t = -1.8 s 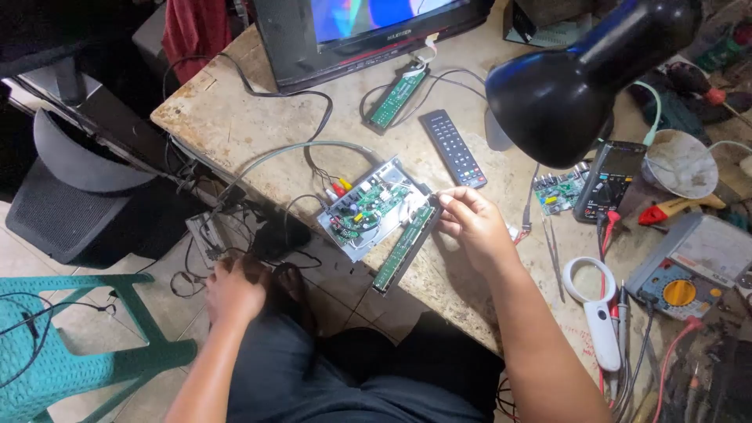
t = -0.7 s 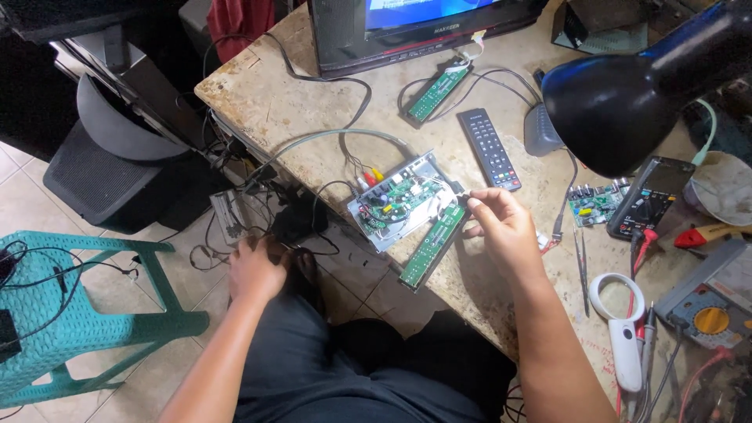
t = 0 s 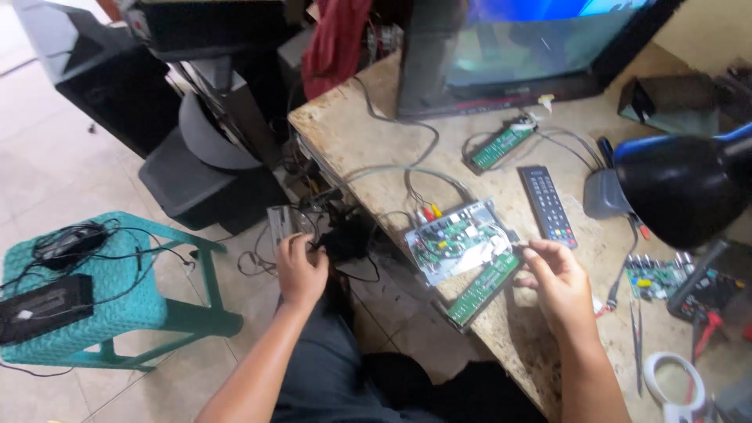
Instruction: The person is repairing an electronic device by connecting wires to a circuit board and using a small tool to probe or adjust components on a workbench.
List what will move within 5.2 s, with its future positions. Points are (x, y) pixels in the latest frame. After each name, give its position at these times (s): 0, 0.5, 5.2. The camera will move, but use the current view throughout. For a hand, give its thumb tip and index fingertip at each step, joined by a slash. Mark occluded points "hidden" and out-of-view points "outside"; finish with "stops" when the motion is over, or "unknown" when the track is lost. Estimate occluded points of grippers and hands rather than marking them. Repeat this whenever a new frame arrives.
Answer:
black power cord with two-pin plug: (314, 251) (320, 204) (436, 149)
left hand: (321, 252)/(309, 238) (330, 203)/(321, 198) unknown
right hand: (526, 252)/(532, 243) (544, 246)/(556, 231) (562, 309)/(579, 310)

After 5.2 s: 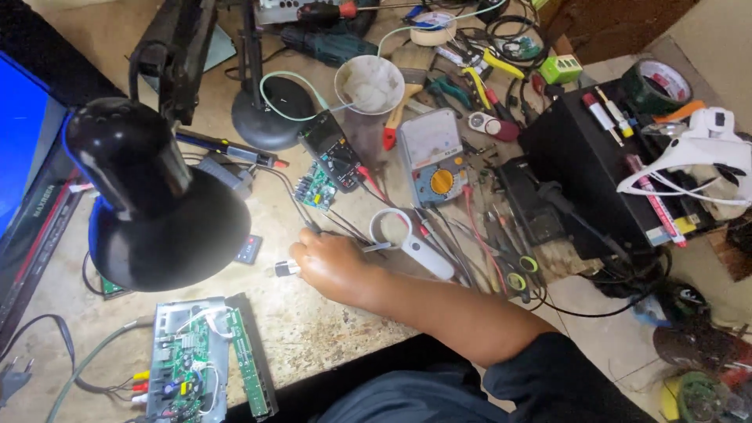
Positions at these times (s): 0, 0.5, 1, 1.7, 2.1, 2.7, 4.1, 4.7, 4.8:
open set-top box with green circuit board: (190, 362) (190, 362) (190, 362) (190, 362) (191, 365) (215, 331) stops
long green front panel board: (249, 357) (249, 357) (249, 357) (249, 357) (247, 356) (243, 306) stops
white lighter with black top: (288, 269) (266, 279) (290, 279) (286, 322) (261, 312) (258, 266) outside stops
translucent hot glue stick: (371, 248) (346, 261) (311, 279) (283, 307) (252, 306) (249, 260) outside stops
black power cord with two-pin plug: (56, 322) (56, 322) (56, 322) (56, 322) (56, 322) (56, 322) (63, 369) stops
right hand: (304, 272)/(308, 262) (289, 290)/(266, 269) (296, 289)/(288, 281) (274, 341)/(271, 314) (244, 339)/(256, 306) (241, 288)/(254, 272) (240, 410)/(218, 413) (244, 404)/(219, 412) (246, 404)/(220, 411)

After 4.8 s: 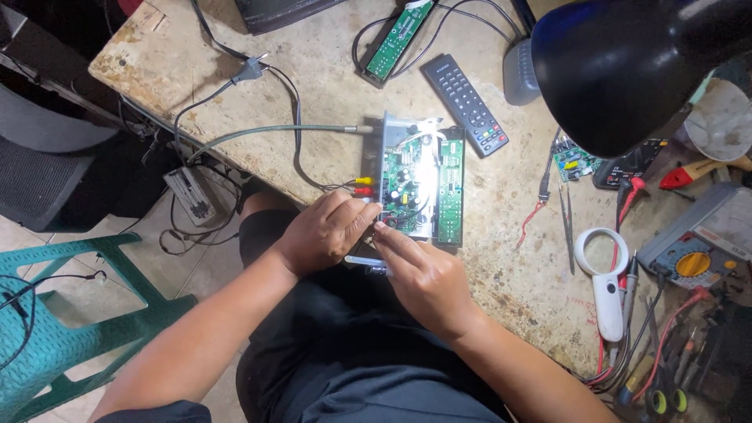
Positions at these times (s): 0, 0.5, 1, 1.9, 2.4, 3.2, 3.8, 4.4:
open set-top box with green circuit board: (408, 179) (407, 177) (408, 176) (409, 158) stops
white lighter with black top: (377, 270) (389, 281) (414, 267) (483, 245) (523, 191) (508, 202) (509, 214) (513, 213)
translucent hot glue stick: (367, 261) (380, 273) (406, 259) (484, 236) (519, 205) (486, 229) (478, 203) (480, 205)
black power cord with two-pin plug: (294, 92) (296, 93) (296, 94) (297, 80) (288, 80) (310, 83) stops
left hand: (366, 221)/(378, 206) (365, 168)/(369, 151) (354, 166)/(350, 157) (361, 126)/(367, 118) (339, 179)/(345, 162) (512, 262)/(489, 242) (449, 213)/(457, 199) (453, 215)/(463, 198)
right hand: (392, 257)/(376, 242) (402, 267)/(383, 246) (429, 261)/(416, 243) (458, 251)/(461, 240) (510, 196)/(503, 172) (497, 210)/(483, 193) (519, 202)/(501, 235) (523, 194)/(500, 233)

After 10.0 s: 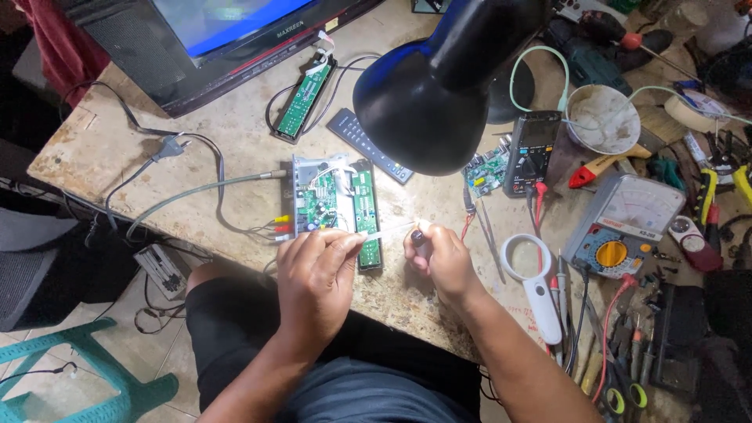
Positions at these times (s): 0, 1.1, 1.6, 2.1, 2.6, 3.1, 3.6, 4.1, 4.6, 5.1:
open set-top box with green circuit board: (322, 197) (322, 197) (322, 197) (322, 197) (322, 197) (322, 197) (322, 197) (322, 197) (308, 204) (303, 196)
white lighter with black top: (418, 240) (419, 239) (419, 240) (419, 240) (418, 240) (418, 240) (425, 228) (436, 229) stops
translucent hot glue stick: (375, 236) (375, 238) (375, 238) (375, 237) (375, 237) (374, 238) (365, 241) (381, 292) (410, 239) (377, 236)
left hand: (361, 244)/(365, 240) (360, 248)/(364, 238) (361, 247)/(363, 237) (362, 247)/(363, 234) (361, 247)/(363, 236) (361, 248)/(362, 237) (345, 256)/(354, 248) (369, 310)/(377, 315) (296, 250)/(287, 238) (288, 233)/(283, 228)
right hand: (420, 229)/(404, 257) (420, 229)/(404, 256) (419, 226)/(406, 258) (421, 228)/(405, 257) (420, 229)/(405, 259) (420, 229)/(404, 258) (414, 231)/(420, 224) (375, 294)/(369, 282) (387, 246)/(389, 233) (353, 241)/(356, 230)

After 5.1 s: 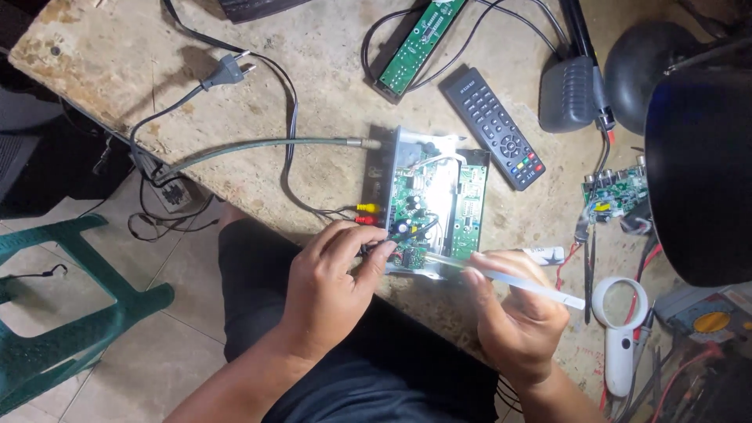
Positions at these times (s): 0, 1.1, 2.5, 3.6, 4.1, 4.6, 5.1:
translucent hot glue stick: (505, 278) (474, 254) (484, 249) (488, 253) (483, 266) (480, 273) (475, 276)
left hand: (389, 246)/(382, 235) (387, 230)/(381, 225) stops
right hand: (469, 273)/(475, 260) (440, 252)/(440, 241) (456, 246)/(456, 233) (462, 251)/(467, 232) (455, 261)/(454, 243) (447, 264)/(452, 252) (443, 268)/(446, 254)

